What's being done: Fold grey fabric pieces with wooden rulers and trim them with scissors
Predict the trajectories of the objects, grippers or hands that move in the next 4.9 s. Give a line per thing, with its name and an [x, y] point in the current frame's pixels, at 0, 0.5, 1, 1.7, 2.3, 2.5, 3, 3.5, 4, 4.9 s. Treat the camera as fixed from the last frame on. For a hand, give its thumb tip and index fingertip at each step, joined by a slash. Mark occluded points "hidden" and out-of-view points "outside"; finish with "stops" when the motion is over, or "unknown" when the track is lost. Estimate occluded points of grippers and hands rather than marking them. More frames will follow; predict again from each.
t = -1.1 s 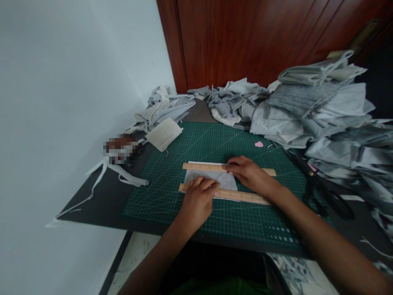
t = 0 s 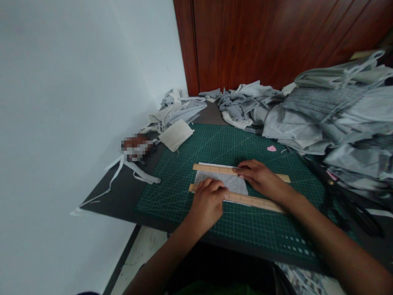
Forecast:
pink tailor's chalk: [271, 148] [271, 148] [271, 148] [271, 148] [271, 148] [272, 150] [274, 152] [276, 150] [244, 180] [240, 189]
left hand: [221, 195]/[229, 195] [221, 195]/[230, 195] [221, 195]/[229, 197] [222, 193]/[227, 191] [220, 191]/[229, 183] [222, 192]/[229, 185] [222, 191]/[228, 193] stops
right hand: [242, 175]/[230, 172] [243, 175]/[230, 173] [241, 174]/[231, 171] [241, 170]/[231, 167] [264, 150]/[258, 145] [270, 151]/[265, 147] [270, 151]/[268, 151] [270, 150]/[269, 152] [236, 180]/[237, 182] [235, 190]/[235, 191]

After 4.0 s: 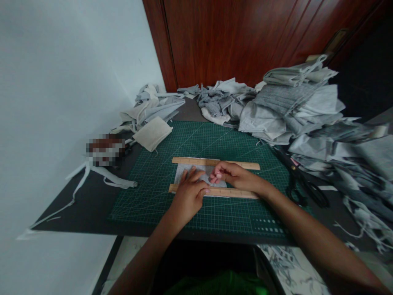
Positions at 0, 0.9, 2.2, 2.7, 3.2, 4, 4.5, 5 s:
pink tailor's chalk: [217, 176] [214, 186] [212, 187] [212, 187] [212, 187] [215, 182] [218, 181] [219, 179]
right hand: [215, 176]/[216, 178] [214, 186]/[215, 187] [214, 187]/[215, 188] [213, 188]/[214, 189] [213, 187]/[213, 189] [216, 183]/[216, 183] [218, 182]/[218, 182] [220, 180]/[221, 180]

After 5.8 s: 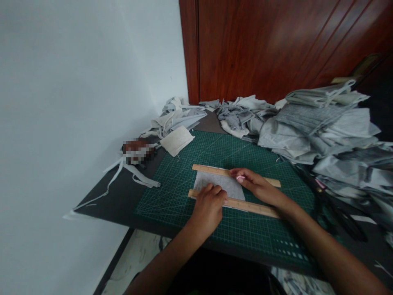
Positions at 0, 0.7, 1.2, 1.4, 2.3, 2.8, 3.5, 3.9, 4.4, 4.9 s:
pink tailor's chalk: [240, 178] [241, 175] [228, 204] [224, 203] hidden hidden hidden hidden hidden hidden
left hand: [219, 199]/[225, 204] [223, 198]/[227, 204] [222, 207]/[225, 207] [221, 206]/[223, 208] [213, 202]/[222, 210] [212, 201]/[220, 209] [212, 200]/[226, 205] [215, 198]/[227, 203] [219, 202]/[223, 209] [219, 204]/[222, 208]
right hand: [238, 179]/[234, 180] [238, 176]/[236, 177] [241, 209]/[228, 203] [237, 212]/[223, 205] [230, 211]/[219, 208] [223, 208]/[215, 208] [239, 215]/[234, 215] [261, 218]/[249, 218] [247, 213]/[235, 212] [227, 208]/[220, 209]

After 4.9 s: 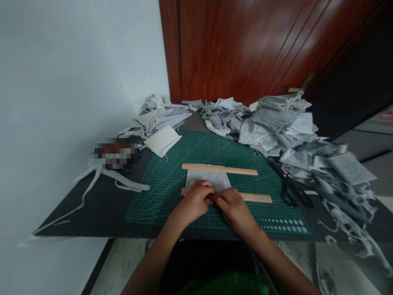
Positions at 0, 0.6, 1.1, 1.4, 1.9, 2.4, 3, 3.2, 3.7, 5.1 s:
pink tailor's chalk: hidden hidden [211, 192] [211, 190] [201, 197] hidden hidden hidden hidden hidden
left hand: [211, 199]/[214, 202] [211, 200]/[215, 201] [210, 194]/[213, 197] [210, 190]/[211, 196] [202, 195]/[209, 198] [201, 200]/[210, 197] [205, 199]/[210, 199] [208, 203]/[209, 205] [206, 201]/[209, 204] [198, 201]/[200, 200]
right hand: [218, 201]/[212, 203] [250, 204]/[240, 206] [216, 193]/[210, 192] [207, 223]/[214, 195] [208, 246]/[212, 196] [207, 246]/[210, 197] [208, 247]/[212, 197] [210, 246]/[214, 196] [209, 246]/[213, 196] [213, 249]/[213, 196]

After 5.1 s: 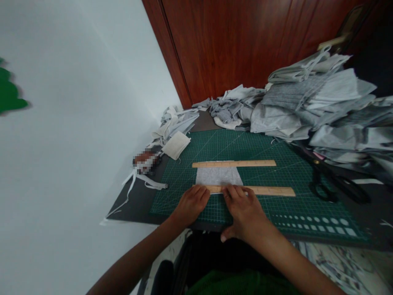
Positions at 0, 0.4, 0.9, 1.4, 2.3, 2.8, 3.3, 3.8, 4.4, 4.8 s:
pink tailor's chalk: hidden hidden hidden hidden hidden [199, 195] [207, 195] hidden hidden hidden
left hand: [206, 196]/[209, 195] [207, 194]/[206, 198] [215, 194]/[214, 197] [222, 202]/[222, 197] [193, 196]/[193, 198] [195, 194]/[201, 197] [205, 194]/[208, 198] [199, 196]/[200, 198] [205, 195]/[205, 198] [199, 196]/[200, 198]

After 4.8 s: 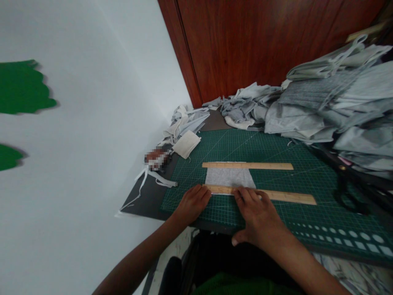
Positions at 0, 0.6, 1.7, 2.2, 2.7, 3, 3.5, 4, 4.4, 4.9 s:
pink tailor's chalk: hidden [213, 194] [231, 187] [230, 185] [255, 180] [250, 181] [233, 205] [233, 191] [233, 183] [234, 189]
left hand: [208, 196]/[210, 197] [209, 193]/[212, 197] [230, 184]/[231, 189] [233, 186]/[234, 189] [232, 194]/[239, 198] [233, 194]/[238, 197] [235, 195]/[237, 186] [233, 193]/[236, 181] [229, 192]/[236, 182] [230, 192]/[229, 175]
right hand: [236, 241]/[233, 193] [236, 241]/[232, 193] [229, 227]/[231, 192] [238, 189]/[234, 190] [258, 179]/[253, 180] [246, 181]/[244, 181] [232, 204]/[229, 207] [194, 233]/[186, 233] [230, 183]/[234, 182] [238, 194]/[238, 194]

